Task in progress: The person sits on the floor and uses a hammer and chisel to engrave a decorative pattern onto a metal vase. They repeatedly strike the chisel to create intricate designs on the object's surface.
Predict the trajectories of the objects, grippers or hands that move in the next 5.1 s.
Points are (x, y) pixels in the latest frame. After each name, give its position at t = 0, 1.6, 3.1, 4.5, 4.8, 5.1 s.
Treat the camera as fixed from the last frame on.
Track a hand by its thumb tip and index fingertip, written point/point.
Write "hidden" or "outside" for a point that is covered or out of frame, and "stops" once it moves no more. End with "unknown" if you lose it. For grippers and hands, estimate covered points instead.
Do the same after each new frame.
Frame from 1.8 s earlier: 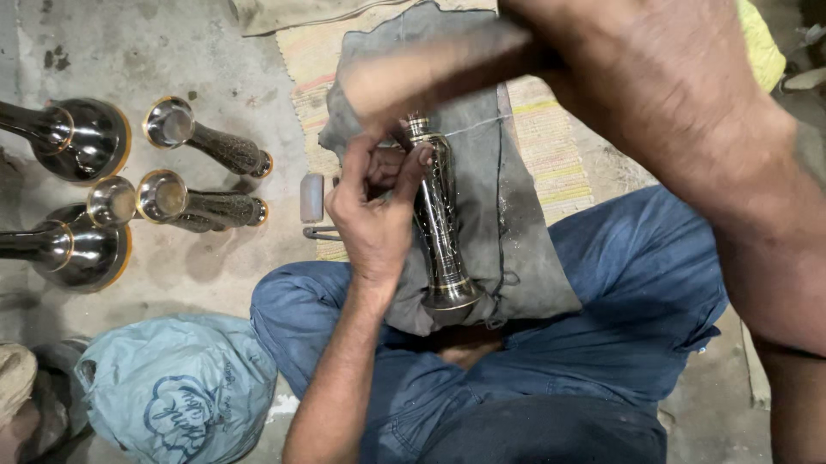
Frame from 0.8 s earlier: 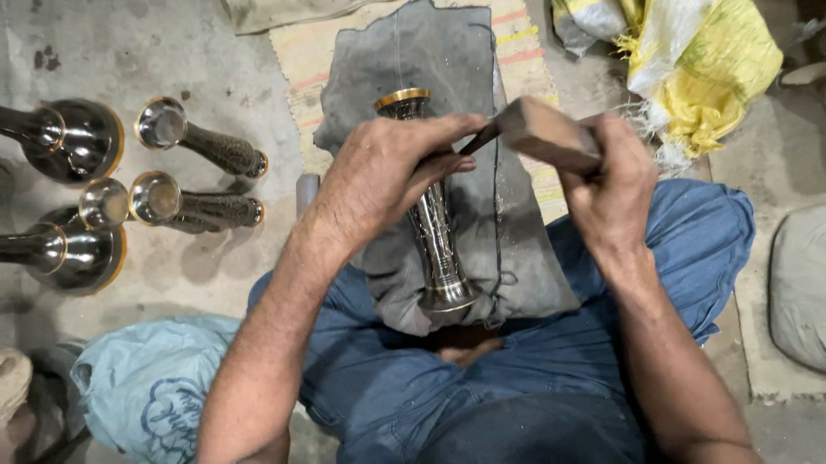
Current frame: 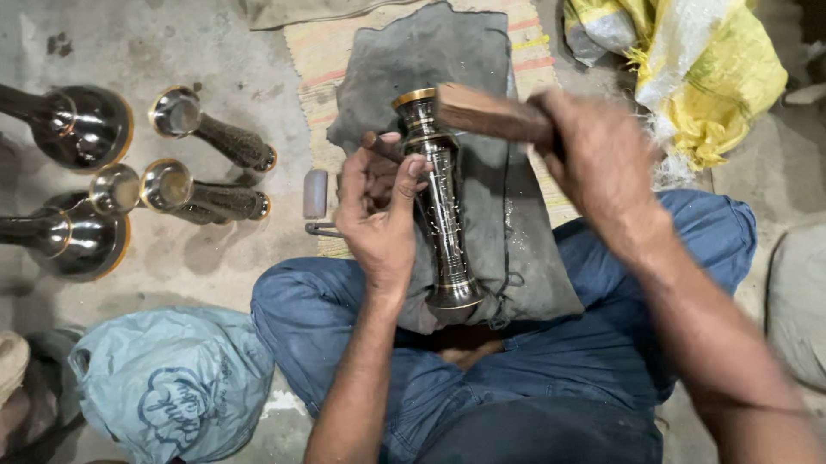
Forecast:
wooden block mallet: (501, 119) hidden (508, 151) (445, 58) (508, 101) (616, 104)
small metal chisel: (392, 152) (432, 144) (411, 145) (423, 150) (444, 155) (482, 162)
left hand: (412, 160)/(388, 136) (446, 160)/(426, 128) (430, 166)/(411, 128) (439, 178)/(416, 151) (456, 177)/(447, 144) (474, 190)/(480, 144)

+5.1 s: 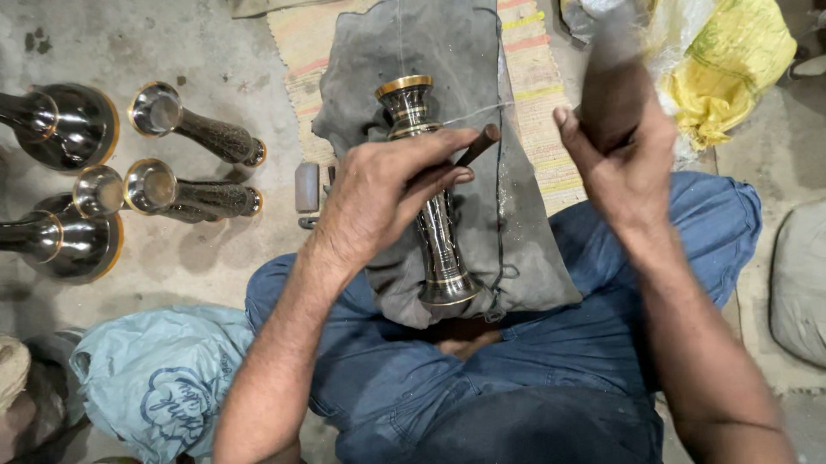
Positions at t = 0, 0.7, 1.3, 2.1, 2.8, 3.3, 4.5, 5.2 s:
wooden block mallet: (613, 84) (575, 195) (494, 106) (432, 98) (599, 102) (509, 132) (408, 75) (415, 19)
small metal chisel: (472, 151) (490, 193) (400, 139) (401, 158) (468, 169) (396, 154) (354, 163) (375, 127)
left hand: (465, 181)/(470, 132) (469, 207)/(499, 178) (417, 161)/(406, 125) (422, 167)/(400, 152) (459, 193)/(465, 151) (411, 173)/(403, 134) (375, 166)/(359, 160) (399, 135)/(376, 125)
right hand: (569, 128)/(586, 113) (565, 163)/(591, 166) (531, 120)/(540, 99) (504, 52)/(506, 28) (582, 143)/(598, 119) (545, 153)/(561, 130) (489, 72)/(491, 45) (492, 4)/outside

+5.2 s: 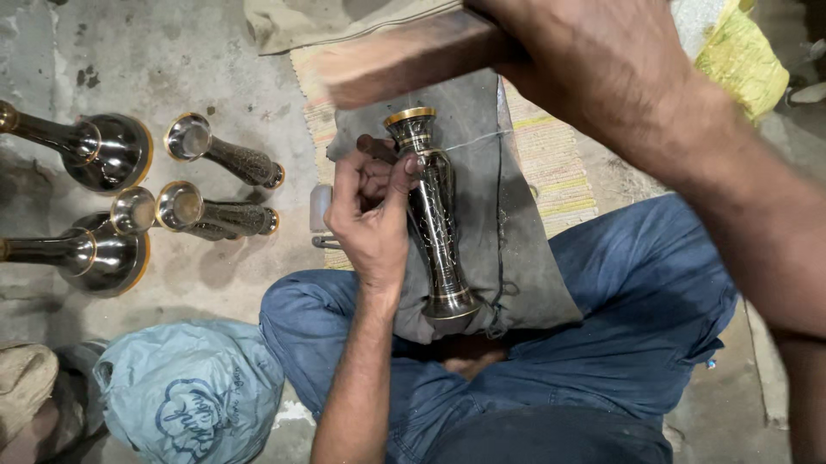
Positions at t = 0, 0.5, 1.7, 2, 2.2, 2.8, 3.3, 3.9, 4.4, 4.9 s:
wooden block mallet: (419, 58) hidden (381, 125) (407, 62) (395, 71) (422, 67) (531, 65) (610, 144) (549, 187) (607, 200)
small metal chisel: (385, 152) (383, 154) (347, 165) (379, 150) (378, 151) (405, 134) (449, 132) (472, 166) (474, 191) (469, 190)
left hand: (407, 159)/(385, 150) (409, 159)/(388, 162) (367, 163)/(339, 145) (403, 156)/(380, 137) (402, 154)/(382, 140) (423, 152)/(403, 120) (454, 160)/(449, 111) (461, 186)/(482, 148) (438, 192)/(477, 165) (436, 195)/(475, 165)

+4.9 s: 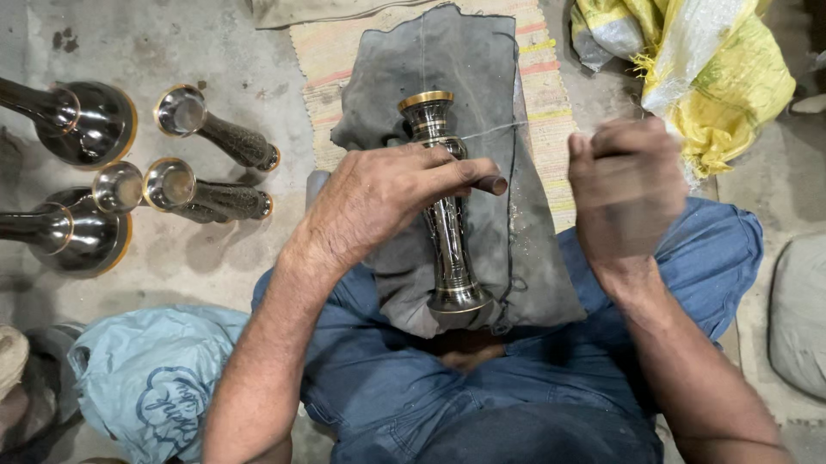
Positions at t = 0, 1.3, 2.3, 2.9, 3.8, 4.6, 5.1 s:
wooden block mallet: (622, 200) (391, 43) (599, 72) (642, 133) (562, 147) (403, 85) (384, 133)
small metal chisel: (480, 183) (398, 132) (470, 142) (486, 163) (397, 137) (395, 143) (393, 177)
left hand: (445, 186)/(488, 157) (421, 149)/(402, 127) (463, 172)/(470, 126) (470, 185)/(494, 145) (419, 159)/(412, 131) (420, 156)/(401, 144) (401, 168)/(380, 164)
right hand: (566, 134)/(585, 151) (492, 20)/(490, 9) (570, 111)/(603, 88) (595, 134)/(627, 120) (561, 116)/(585, 106) (468, 14)/(464, 0) (448, 74)/(444, 44)

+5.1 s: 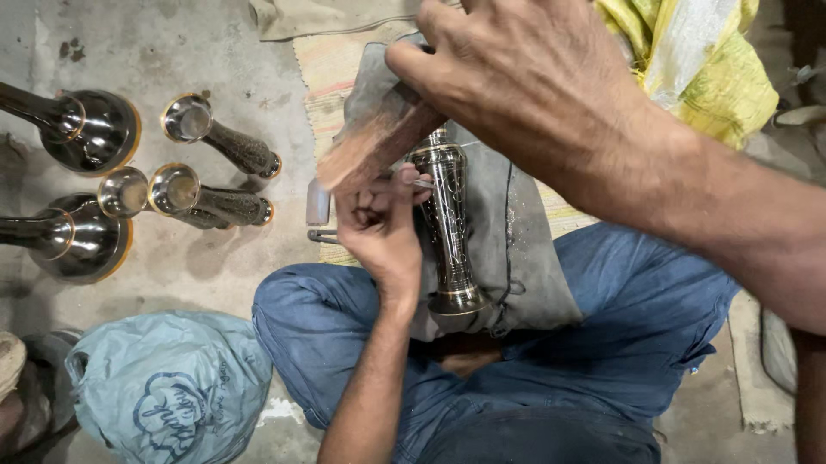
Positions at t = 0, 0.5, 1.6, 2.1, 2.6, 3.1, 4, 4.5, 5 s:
wooden block mallet: (387, 139) (388, 117) (419, 65) (480, 57) (569, 112) (617, 154) (444, 74) (387, 47) (514, 94)
small metal chisel: (394, 183) (351, 175) (404, 137) (438, 124) (482, 134) (499, 162) (410, 131) (399, 144) (454, 140)
left hand: (402, 174)/(382, 170) (370, 174)/(347, 154) (425, 149)/(405, 135) (449, 145)/(434, 109) (479, 159)/(479, 114) (484, 183)/(508, 145) (425, 147)/(409, 119) (427, 158)/(400, 139) (460, 160)/(457, 113)
right hand: (448, 84)/(445, 55) (414, 176)/(435, 102) (520, 50)/(531, 29) (550, 77)/(561, 37) (567, 131)/(592, 120) (571, 178)/(592, 179) (519, 55)/(527, 21) (476, 37)/(477, 18) (549, 107)/(570, 68)

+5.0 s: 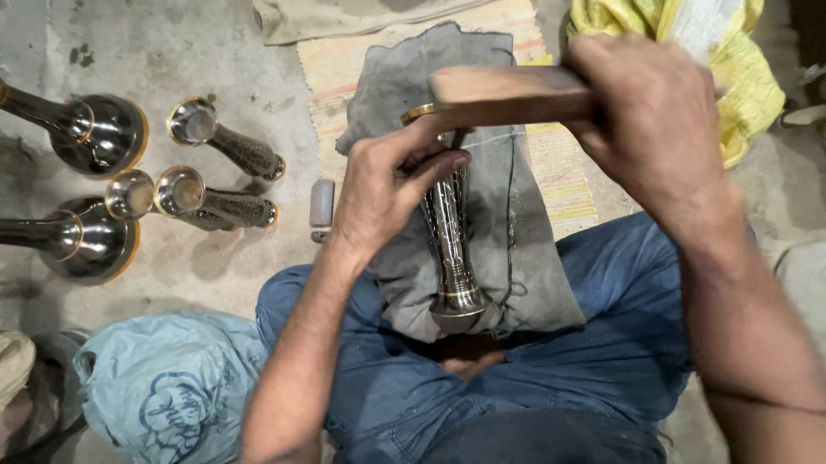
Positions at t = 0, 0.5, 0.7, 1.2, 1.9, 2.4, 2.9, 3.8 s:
wooden block mallet: (516, 95) (643, 112) (640, 122) (499, 98) (488, 58) (430, 92) (427, 80) (571, 105)
small metal chisel: (456, 142) (491, 155) (491, 162) (432, 136) (430, 141) (408, 150) (413, 145) (480, 148)
left hand: (462, 162)/(459, 114) (483, 179)/(496, 135) (477, 185)/(497, 142) (430, 164)/(429, 126) (438, 159)/(421, 121) (427, 164)/(401, 144) (434, 165)/(407, 143) (474, 179)/(476, 138)
right hand: (551, 108)/(572, 69) (584, 150)/(615, 142) (587, 146)/(620, 137) (482, 155)/(515, 100) (509, 98)/(528, 62) (487, 50)/(495, 33) (513, 58)/(510, 41) (560, 147)/(581, 111)

